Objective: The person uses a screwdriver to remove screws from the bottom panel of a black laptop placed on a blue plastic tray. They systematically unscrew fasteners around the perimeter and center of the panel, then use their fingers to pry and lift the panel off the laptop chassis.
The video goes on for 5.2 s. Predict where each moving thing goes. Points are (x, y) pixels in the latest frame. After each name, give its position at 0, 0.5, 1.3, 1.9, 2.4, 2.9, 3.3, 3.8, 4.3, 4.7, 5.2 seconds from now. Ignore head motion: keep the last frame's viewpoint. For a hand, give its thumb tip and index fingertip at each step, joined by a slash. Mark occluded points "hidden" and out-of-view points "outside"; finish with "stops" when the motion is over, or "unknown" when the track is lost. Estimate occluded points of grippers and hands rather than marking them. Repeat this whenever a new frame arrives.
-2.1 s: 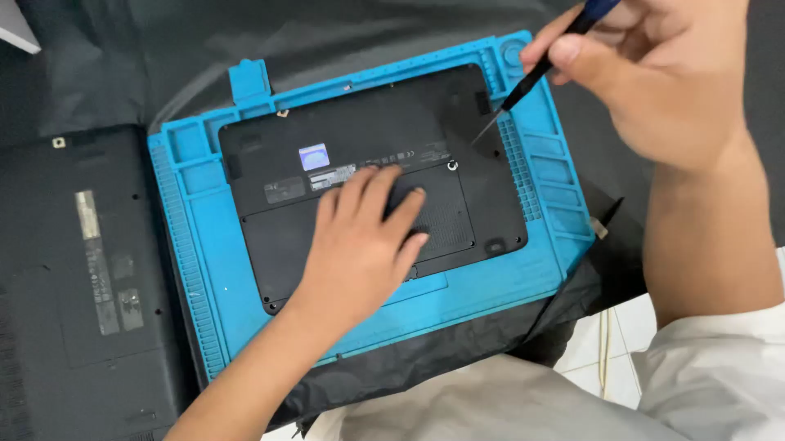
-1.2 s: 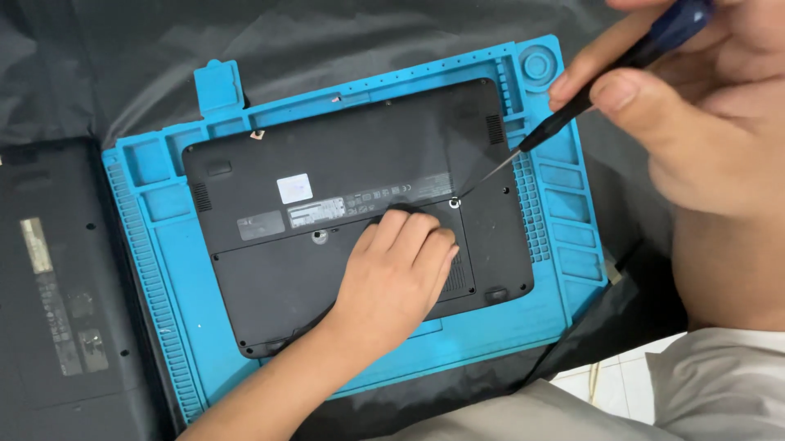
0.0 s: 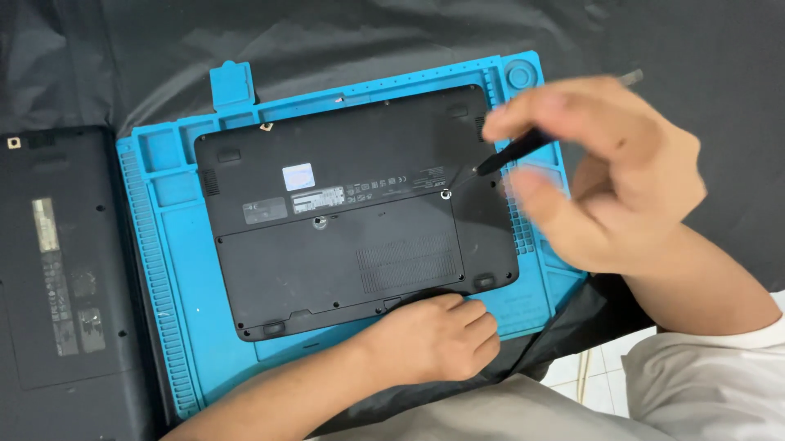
screwdriver with black handle and blue cap: (513, 152) (486, 173) (518, 178) (312, 181) (240, 216) (256, 210) (241, 235) (252, 216) (244, 208) (142, 209) (99, 215)
left hand: (471, 350)/(461, 347) (471, 351)/(464, 346) (476, 348)/(471, 344) (490, 355)/(474, 352) (491, 352)/(475, 350) (491, 348)/(479, 346) (490, 345)/(478, 344) (491, 346)/(479, 345) (491, 348)/(483, 345) (513, 346)/(507, 341) (517, 343)/(523, 336)
right hand: (507, 157)/(546, 123) (499, 181)/(522, 136) (531, 190)/(563, 116) (336, 160)/(310, 95) (251, 209)/(238, 167) (273, 202)/(247, 153) (259, 245)/(223, 189) (296, 225)/(249, 168) (267, 220)/(189, 164) (195, 208)/(45, 117) (124, 199)/(5, 144)

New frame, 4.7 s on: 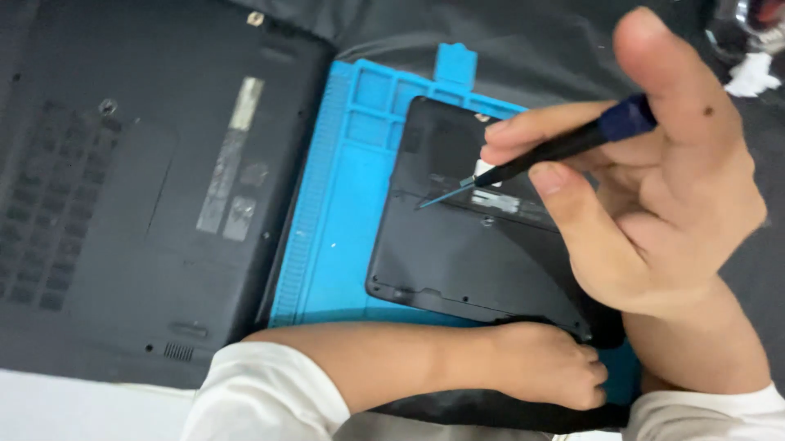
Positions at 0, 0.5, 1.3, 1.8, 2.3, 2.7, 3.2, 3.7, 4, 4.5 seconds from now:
screwdriver with black handle and blue cap: (546, 152) (439, 125) (448, 135) (443, 129) (421, 156) (374, 152) (373, 176) (405, 156) (417, 141) (414, 152)
small black screw: hidden (364, 191) (364, 191) (364, 191) (370, 191) (367, 195) (372, 190) (375, 191) (379, 190) (381, 189)
right hand: (561, 170)/(642, 53) (461, 122)/(479, 31) (471, 144)/(501, 64) (471, 130)/(499, 61) (436, 170)/(444, 114) (383, 156)/(388, 92) (379, 174)/(390, 119) (420, 155)/(434, 97) (428, 134)/(451, 41) (402, 158)/(410, 86)

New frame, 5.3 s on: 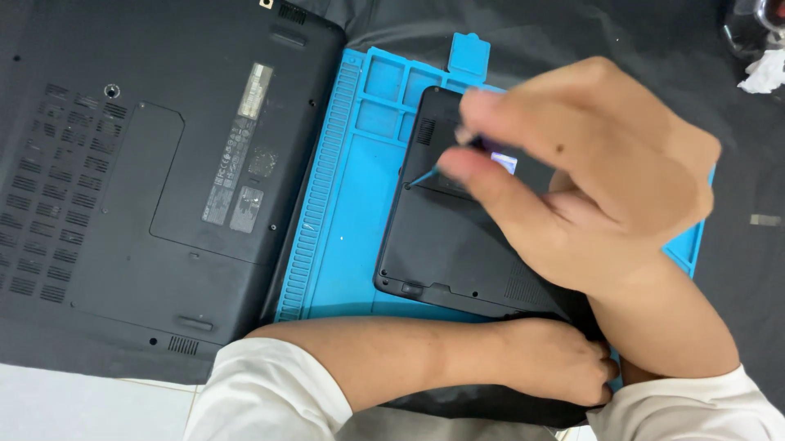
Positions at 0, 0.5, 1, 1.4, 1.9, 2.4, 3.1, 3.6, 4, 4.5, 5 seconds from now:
screwdriver with black handle and blue cap: (469, 146) (480, 141) (603, 92) (521, 141) (535, 124) (551, 114) (601, 86) (568, 150) (537, 211) (489, 302) (505, 301)
left hand: (588, 394)/(580, 387) (590, 394)/(583, 389) (592, 401)/(584, 393) (498, 342)/(512, 331) (346, 201)/(362, 187) (358, 194)/(367, 183) (417, 195)/(409, 186) (373, 195)/(370, 190) (379, 199)/(371, 185) (412, 209)/(413, 196) (426, 301)/(437, 274)
right hand: (458, 162)/(487, 108) (463, 127)/(499, 57) (690, 40)/(711, 2) (551, 111)/(583, 53) (572, 92)/(605, 44) (599, 90)/(628, 50) (737, 49)/(743, 26) unknown

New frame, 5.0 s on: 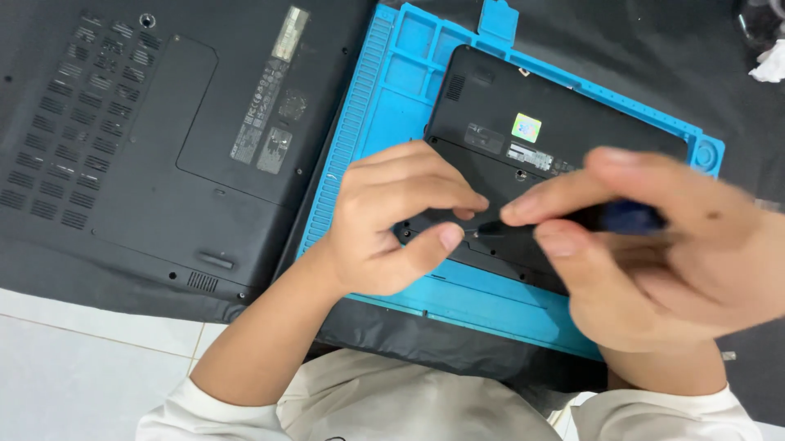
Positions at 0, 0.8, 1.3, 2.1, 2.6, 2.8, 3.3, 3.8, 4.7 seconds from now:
screwdriver with black handle and blue cap: (540, 224) (506, 236) (512, 235) (499, 231) (502, 226) (516, 244) (519, 272) (489, 235) (479, 241)
left hand: (458, 228)/(471, 202) (450, 241)/(450, 221) (455, 238)/(449, 222) (462, 232)/(457, 228) (464, 250)/(450, 225) (470, 262)/(445, 229) (465, 258)/(471, 237) (475, 247)/(438, 217) (464, 261)/(470, 234)
right hand: (551, 202)/(592, 147) (458, 224)/(484, 190) (465, 224)/(483, 187) (462, 233)/(464, 199) (474, 254)/(504, 189) (465, 259)/(518, 203) (474, 262)/(494, 224) (455, 234)/(472, 199) (472, 241)/(482, 206)

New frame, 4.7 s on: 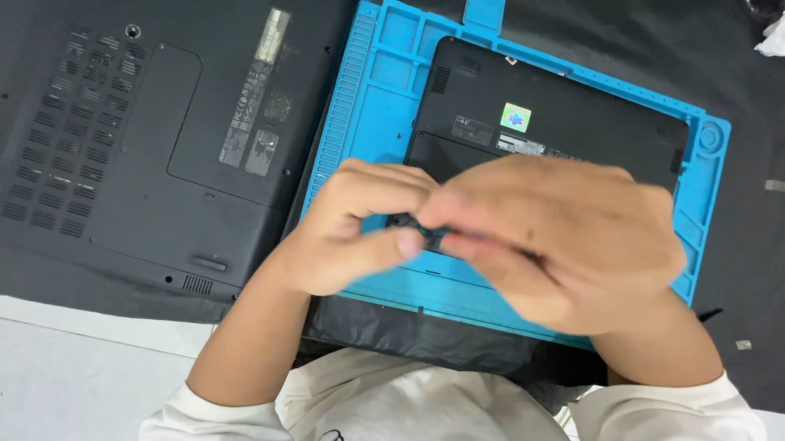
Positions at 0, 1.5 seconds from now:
screwdriver with black handle and blue cap: (439, 233) (492, 201)
left hand: (437, 254)/(443, 226) (440, 239)/(439, 208)
right hand: (436, 233)/(437, 197) (440, 230)/(457, 189)

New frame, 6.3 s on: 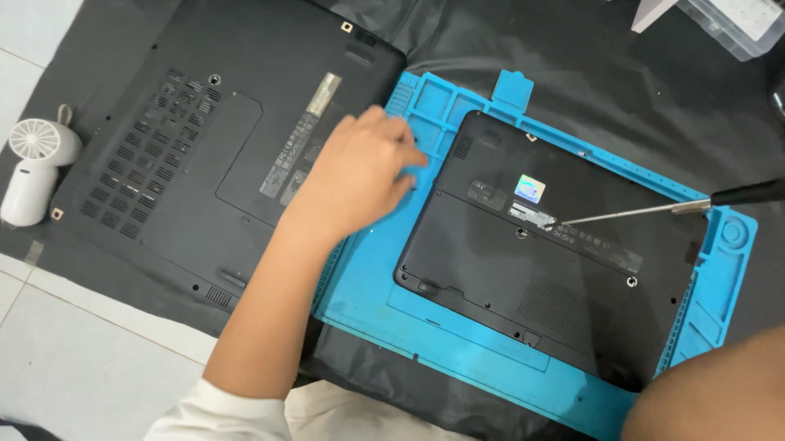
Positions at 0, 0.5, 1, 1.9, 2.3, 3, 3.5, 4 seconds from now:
screwdriver with black handle and blue cap: hidden hidden (612, 233) (596, 290) (638, 341) (646, 368) (643, 367) hidden
left hand: (407, 173)/(417, 165) (417, 150)/(412, 155) (464, 178)/(471, 168) (545, 327)/(552, 304) (582, 358)/(598, 332) (584, 366)/(595, 343) (589, 372)/(603, 347) (619, 388)/(621, 378)

